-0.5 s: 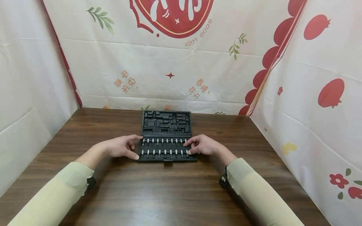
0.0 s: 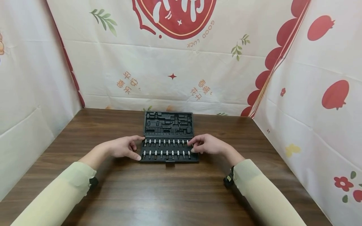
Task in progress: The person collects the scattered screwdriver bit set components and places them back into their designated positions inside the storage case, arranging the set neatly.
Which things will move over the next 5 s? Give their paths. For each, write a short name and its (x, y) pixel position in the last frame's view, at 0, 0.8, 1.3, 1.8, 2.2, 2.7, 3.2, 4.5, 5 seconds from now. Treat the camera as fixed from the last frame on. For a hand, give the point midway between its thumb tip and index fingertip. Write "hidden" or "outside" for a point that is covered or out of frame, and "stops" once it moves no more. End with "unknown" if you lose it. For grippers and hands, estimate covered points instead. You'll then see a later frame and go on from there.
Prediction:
silver screwdriver socket bit: (194, 151) (212, 145) (213, 145) (214, 146) (213, 146) (214, 145) (213, 145) (210, 140) (205, 140)
right hand: (196, 147) (221, 144) (219, 145) (220, 145) (220, 145) (219, 146) (218, 146) (214, 139) (209, 140)

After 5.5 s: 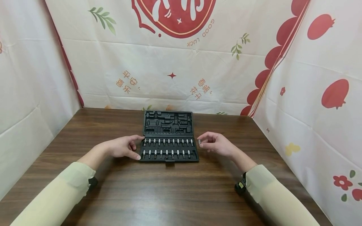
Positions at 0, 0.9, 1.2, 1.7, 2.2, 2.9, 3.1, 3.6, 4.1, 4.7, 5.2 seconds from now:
silver screwdriver socket bit: (200, 143) (196, 152) stops
right hand: (205, 142) (201, 151) (200, 152) (201, 153) (201, 152) (198, 150) stops

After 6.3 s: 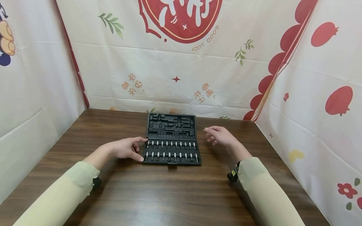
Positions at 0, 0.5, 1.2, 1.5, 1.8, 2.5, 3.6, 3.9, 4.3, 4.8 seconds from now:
left hand: (152, 150) (152, 150) (152, 150) (152, 149) (152, 149) (152, 150) (155, 112) (160, 116) (161, 120) (161, 125)
right hand: (210, 130) (209, 112) (210, 108) (213, 107) (214, 107) (217, 110) (216, 116) (213, 118) (206, 123) (199, 133)

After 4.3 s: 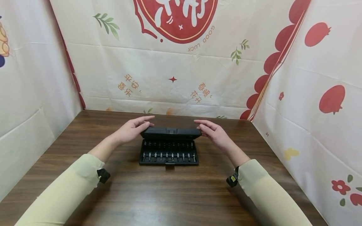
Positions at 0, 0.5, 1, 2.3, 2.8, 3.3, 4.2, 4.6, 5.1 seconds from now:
left hand: (158, 120) (158, 126) (158, 134) (158, 145) (158, 149) (158, 152) unknown
right hand: (203, 123) (196, 133) (195, 136) (193, 148) (192, 152) (192, 156) (192, 157) (190, 157) (176, 156)

